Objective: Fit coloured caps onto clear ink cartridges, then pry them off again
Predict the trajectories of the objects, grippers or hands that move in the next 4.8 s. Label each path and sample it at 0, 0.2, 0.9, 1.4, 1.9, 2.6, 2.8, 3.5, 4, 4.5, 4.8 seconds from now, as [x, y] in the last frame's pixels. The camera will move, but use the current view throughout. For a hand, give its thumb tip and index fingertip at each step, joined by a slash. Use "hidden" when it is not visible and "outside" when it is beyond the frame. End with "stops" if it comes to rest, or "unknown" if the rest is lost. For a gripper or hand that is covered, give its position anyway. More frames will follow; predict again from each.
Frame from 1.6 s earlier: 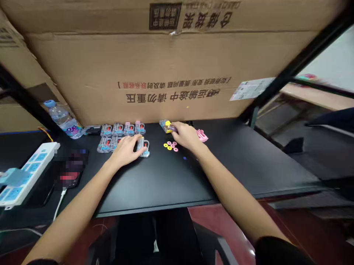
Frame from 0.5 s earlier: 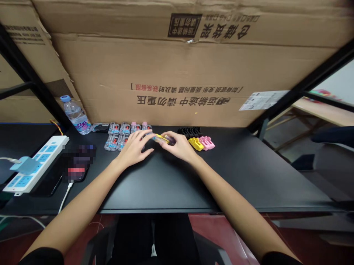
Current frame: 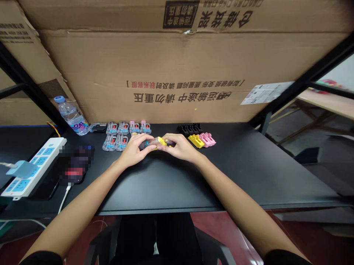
clear ink cartridge with yellow top: [149, 143] [146, 135] [147, 152] [148, 153] [147, 151] stops
yellow plastic cap: [161, 141] [160, 138] [161, 156] [162, 159] [160, 156] [160, 156] [159, 156] [160, 156] [160, 156] [158, 153] [158, 153]
small purple screwdriver: hidden hidden [175, 139] [171, 140] [169, 139] [165, 138] [167, 137] [165, 137] [165, 140] [168, 139] [167, 139]
left hand: [155, 145]/[154, 142] [149, 137]/[147, 136] [159, 162]/[148, 154] [159, 164]/[159, 152] [158, 163]/[158, 152] [157, 161]/[158, 150] [157, 161]/[157, 150] [157, 162]/[159, 151] [158, 162]/[159, 152] [157, 159]/[157, 148] [157, 158]/[157, 148]
right hand: [157, 147]/[159, 146] [161, 142]/[162, 141] [172, 128]/[163, 137] [162, 137]/[164, 146] [160, 144]/[161, 148] [158, 143]/[158, 145] [160, 140]/[159, 144] [157, 142]/[158, 146] [154, 146]/[159, 147] [159, 142]/[161, 147] [158, 143]/[160, 148]

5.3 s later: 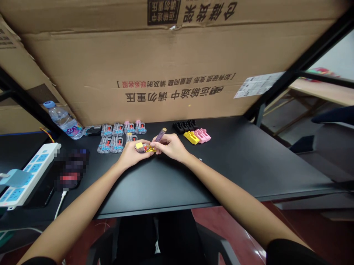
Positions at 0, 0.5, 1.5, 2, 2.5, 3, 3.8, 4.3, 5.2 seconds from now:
clear ink cartridge with yellow top: [142, 148] [143, 148] [143, 148] [143, 147] [138, 144] [135, 140] [135, 140] [134, 137] [142, 135]
yellow plastic cap: [151, 149] [153, 148] [152, 148] [154, 147] [151, 142] [145, 138] [146, 140] [148, 141] [149, 144]
small purple screwdriver: [158, 138] [163, 134] [160, 138] [167, 133] [173, 128] [165, 134] [165, 135] [173, 128] [162, 142]
small yellow ring: hidden hidden [151, 157] [151, 157] [151, 157] [151, 157] [160, 150] [165, 148] [165, 148]
left hand: [153, 152]/[152, 146] [152, 153]/[152, 145] [150, 152]/[151, 144] [151, 153]/[152, 146] [148, 148]/[148, 141] [141, 143]/[141, 134] [142, 143]/[140, 130] [145, 143]/[137, 129] [147, 142]/[147, 139]
right hand: [150, 143]/[152, 145] [153, 138]/[157, 142] [152, 141]/[156, 148] [158, 133]/[160, 141] [165, 126]/[164, 134] [158, 136]/[159, 141] [162, 140]/[163, 144] [167, 127]/[169, 135] [150, 147]/[152, 145]

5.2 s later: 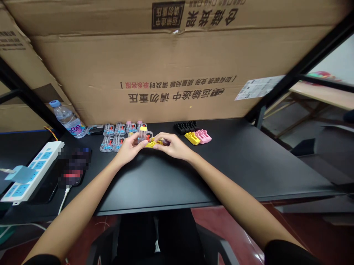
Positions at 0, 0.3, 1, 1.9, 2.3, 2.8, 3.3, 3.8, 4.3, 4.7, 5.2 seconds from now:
clear ink cartridge with yellow top: [144, 135] [145, 135] [149, 141] [150, 141] [150, 141] [150, 141] [144, 137] [145, 137] [146, 139] stops
yellow plastic cap: [151, 144] [153, 145] [158, 152] [158, 151] [159, 151] [158, 150] [158, 146] [190, 137] [188, 138] stops
small purple screwdriver: [164, 142] [165, 139] [165, 143] [166, 143] [167, 143] [166, 142] [168, 140] [194, 128] [192, 128] [196, 120] [186, 125]
left hand: [149, 142]/[149, 139] [148, 141]/[149, 137] [152, 147]/[153, 143] [152, 147]/[153, 143] [153, 147]/[153, 144] [153, 146]/[153, 142] [149, 142]/[148, 138] [148, 143]/[145, 135] [150, 146]/[145, 130] stops
right hand: [152, 146]/[154, 145] [154, 142]/[155, 141] [157, 146]/[157, 149] [158, 145]/[159, 148] [158, 146]/[158, 148] [158, 144]/[158, 147] [160, 142]/[161, 146] [190, 134]/[193, 135] [190, 134]/[191, 132] [195, 110]/[190, 123] [182, 124]/[185, 132]

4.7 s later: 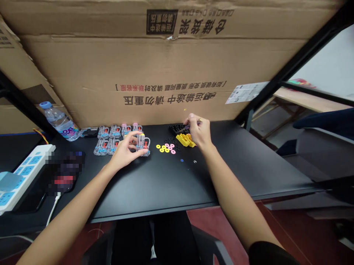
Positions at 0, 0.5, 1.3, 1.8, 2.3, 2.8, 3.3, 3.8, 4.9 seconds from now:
small purple screwdriver: [189, 123] [181, 128] [179, 132] [177, 131] [172, 135] [173, 134] [174, 134] [169, 136] [200, 132]
left hand: [147, 151]/[142, 135] [147, 150]/[139, 135] [148, 154]/[147, 140] [144, 149]/[143, 137] [143, 151]/[144, 153] [135, 141]/[134, 146] [141, 148]/[128, 156] [142, 150]/[130, 158] [143, 153]/[134, 160]
right hand: [188, 114]/[184, 126] [176, 126]/[179, 134] [174, 124]/[177, 135] [173, 125]/[176, 135] [164, 130]/[173, 139] [166, 131]/[173, 139] [167, 130]/[173, 139] [162, 134]/[167, 142] [200, 118]/[198, 120]

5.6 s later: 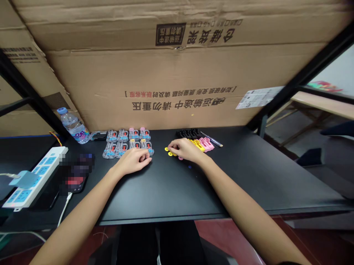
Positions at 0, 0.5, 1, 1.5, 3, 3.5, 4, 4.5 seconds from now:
left hand: [150, 159]/[146, 162] [148, 155]/[144, 158] [145, 151]/[146, 142] [149, 155]/[151, 145] [152, 176]/[153, 161] [152, 175]/[153, 161] [151, 173]/[153, 160] [150, 171]/[151, 160]
right hand: [169, 149]/[170, 152] [167, 147]/[167, 151] [160, 150]/[157, 144] [160, 150]/[157, 144] [160, 171]/[154, 159] [159, 169]/[154, 159] stops

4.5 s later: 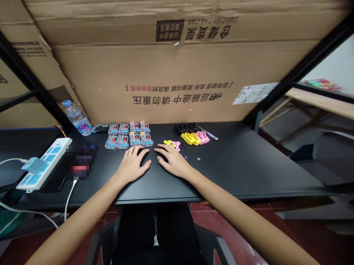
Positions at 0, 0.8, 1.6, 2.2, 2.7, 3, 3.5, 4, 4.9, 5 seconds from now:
left hand: [149, 160]/[150, 151] [148, 159]/[149, 150] [149, 155]/[151, 148] [108, 135]/[123, 129] [106, 134]/[123, 126] [108, 133]/[128, 126] [153, 164]/[146, 172] [147, 133]/[148, 137] [153, 150]/[151, 138] [154, 151]/[152, 137]
right hand: [159, 157]/[154, 150] [158, 156]/[153, 149] [162, 148]/[156, 144] [191, 131]/[175, 128] [189, 129]/[172, 128] [160, 150]/[155, 145] [158, 157]/[152, 156] [158, 157]/[152, 156] [156, 147]/[152, 143] [156, 149]/[150, 145]

